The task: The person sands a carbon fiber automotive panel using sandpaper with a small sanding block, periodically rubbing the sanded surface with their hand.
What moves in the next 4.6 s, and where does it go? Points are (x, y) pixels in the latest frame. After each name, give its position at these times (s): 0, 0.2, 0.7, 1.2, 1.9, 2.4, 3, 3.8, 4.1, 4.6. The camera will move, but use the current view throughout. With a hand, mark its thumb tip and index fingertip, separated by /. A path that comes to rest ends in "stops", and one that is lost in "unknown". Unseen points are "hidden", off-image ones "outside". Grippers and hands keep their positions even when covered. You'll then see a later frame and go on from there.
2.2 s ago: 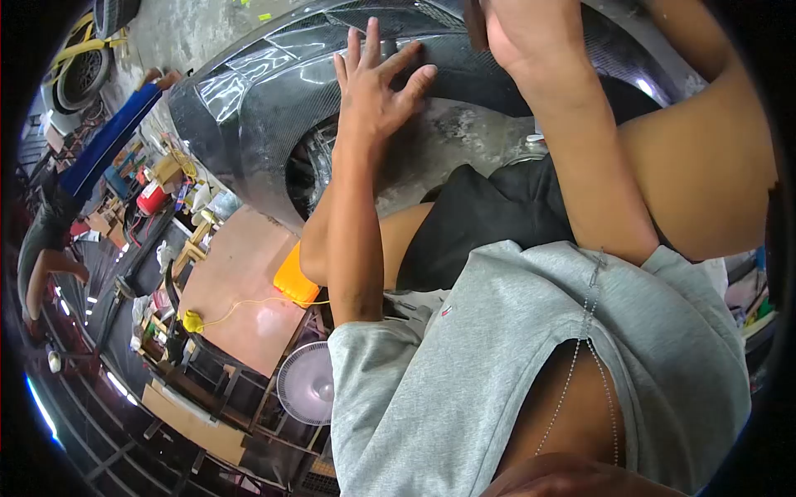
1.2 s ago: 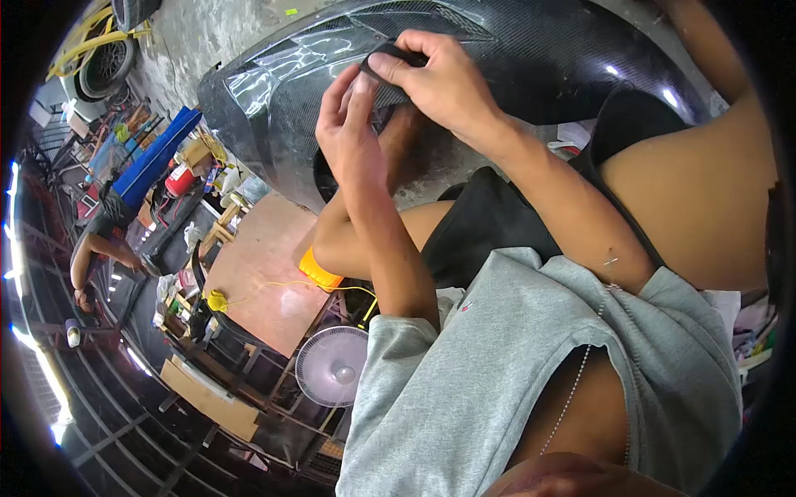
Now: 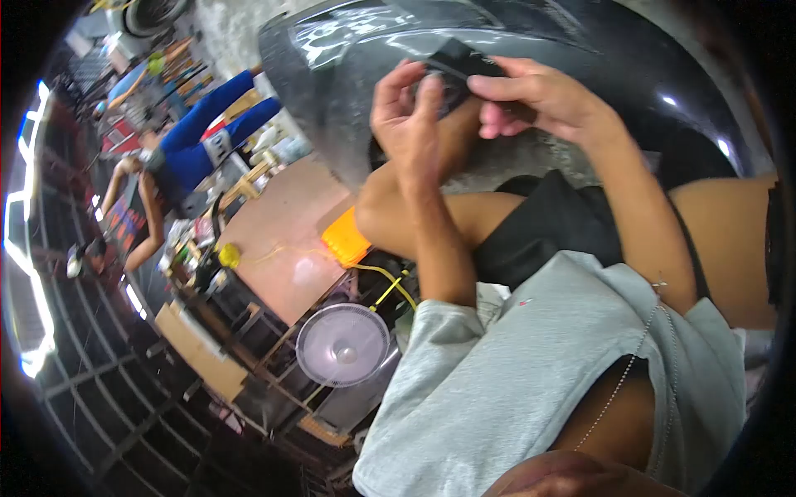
black sandpaper wrapped around a small sanding block: (463, 70) (461, 75) (470, 70) (455, 70) (462, 62) (462, 67) (468, 70) (461, 96) (464, 84) (450, 107)
left hand: (430, 79)/(412, 65) (431, 83)/(416, 70) (434, 80)/(420, 64) (418, 82)/(404, 57) (433, 66)/(422, 52) (429, 66)/(421, 51) (428, 77)/(425, 62) (405, 119)/(375, 72) (426, 94)/(391, 87) (426, 122)/(406, 112)
right hand: (469, 83)/(469, 88) (470, 84)/(469, 91) (481, 67)/(477, 83) (477, 65)/(481, 85) (479, 68)/(479, 85) (472, 66)/(487, 95) (479, 74)/(489, 97) (483, 110)/(458, 117) (480, 104)/(463, 111) (464, 159)/(451, 121)

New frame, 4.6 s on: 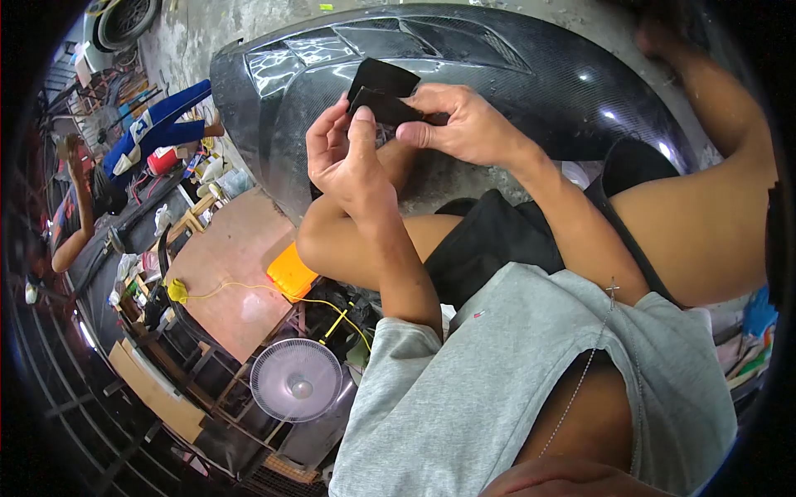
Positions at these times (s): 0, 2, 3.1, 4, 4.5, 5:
black sandpaper wrapped around a small sanding block: (384, 96) hidden hidden (412, 2) stops

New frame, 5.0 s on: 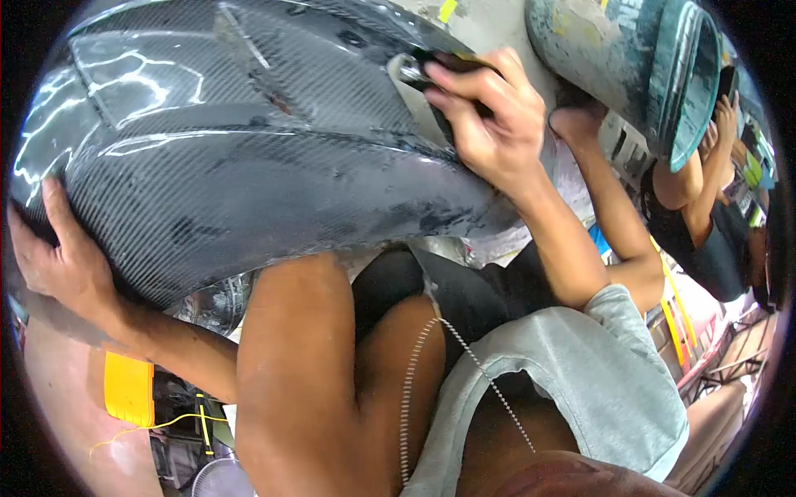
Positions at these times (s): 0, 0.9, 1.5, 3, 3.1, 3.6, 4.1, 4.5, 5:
black sandpaper wrapped around a small sanding block: (443, 71) (455, 102) (496, 86) hidden hidden (463, 71) (464, 94) (455, 81) (442, 61)
right hand: (440, 105)/(442, 85) (465, 130)/(458, 115) (471, 118)/(483, 92) (694, 90)/(702, 93) (699, 97)/(708, 99) (444, 96)/(458, 77) (436, 97)/(457, 99) (438, 110)/(467, 111) (437, 94)/(466, 99)

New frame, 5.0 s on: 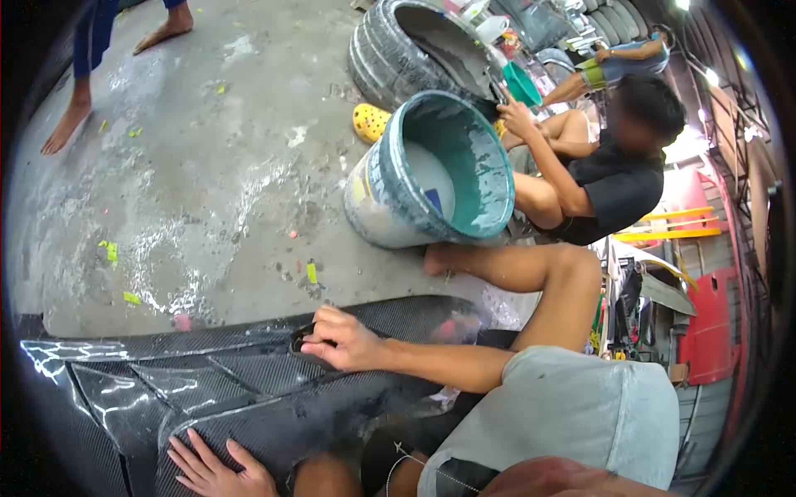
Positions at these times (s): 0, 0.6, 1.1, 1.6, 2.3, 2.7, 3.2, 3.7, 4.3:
black sandpaper wrapped around a small sanding block: (303, 338) (316, 342) (303, 336) (323, 344) (323, 342) (330, 345) (350, 319) (431, 171) hidden
left hand: (223, 441)/(185, 430) (223, 439)/(187, 428) (229, 436)/(191, 426) (228, 435)/(192, 424) (230, 435)/(190, 426) (227, 434)/(190, 424) (229, 440)/(188, 426) outside (306, 459)/(274, 431)
right hand: (311, 353)/(325, 346) (316, 354)/(329, 347) (305, 349)/(317, 342) (315, 351)/(326, 346) (316, 350)/(329, 344) (324, 352)/(337, 346) (352, 325)/(359, 321) (434, 169)/(438, 163) (420, 208)/(416, 203)

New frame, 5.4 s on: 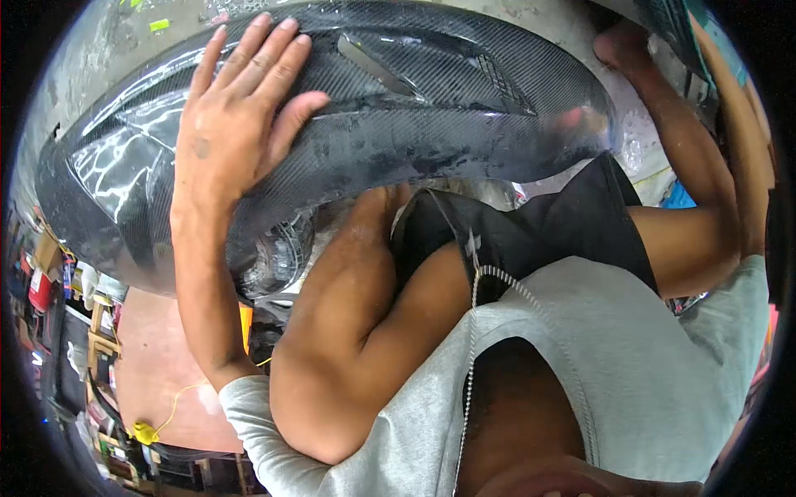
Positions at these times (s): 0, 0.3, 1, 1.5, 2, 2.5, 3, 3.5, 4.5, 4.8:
black sandpaper wrapped around a small sanding block: hidden hidden (420, 30) (416, 63) (363, 37) (390, 52) (373, 42) (381, 40) (404, 55) (401, 58)
left hand: (316, 98)/(311, 40) (357, 118)/(347, 62) (170, 117)/(146, 89) (145, 150)/(125, 134) (148, 150)/(132, 131) (132, 153)/(111, 142) (130, 151)/(105, 150) (129, 153)/(105, 149) (124, 160)/(97, 160) (126, 155)/(101, 154)

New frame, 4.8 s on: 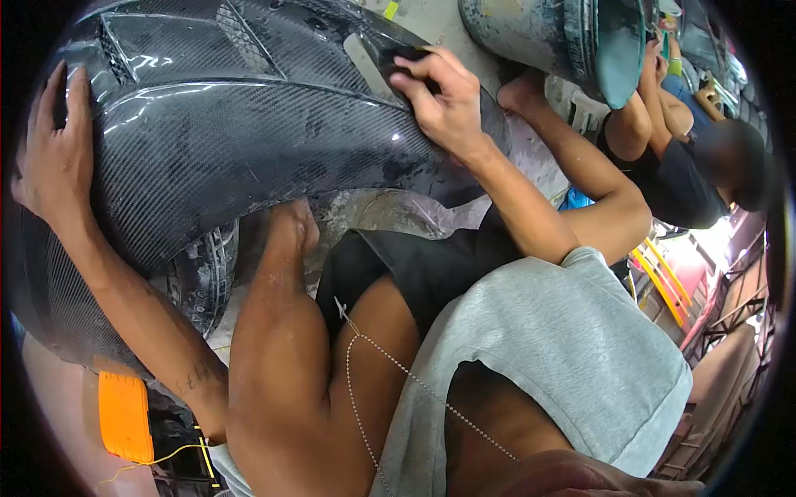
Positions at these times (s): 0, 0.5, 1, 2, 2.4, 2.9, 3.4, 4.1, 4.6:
black sandpaper wrapped around a small sanding block: (405, 62) (391, 42) (400, 52) (456, 41) (417, 56) (439, 72) (412, 64) (425, 74) (407, 77)
right hand: (392, 75)/(398, 63) (386, 69)/(391, 56) (383, 71)/(389, 56) (409, 33)/(421, 30) (406, 69)/(410, 56) (430, 77)/(438, 70) (418, 69)/(425, 62) (396, 69)/(408, 67) (389, 80)/(404, 74)

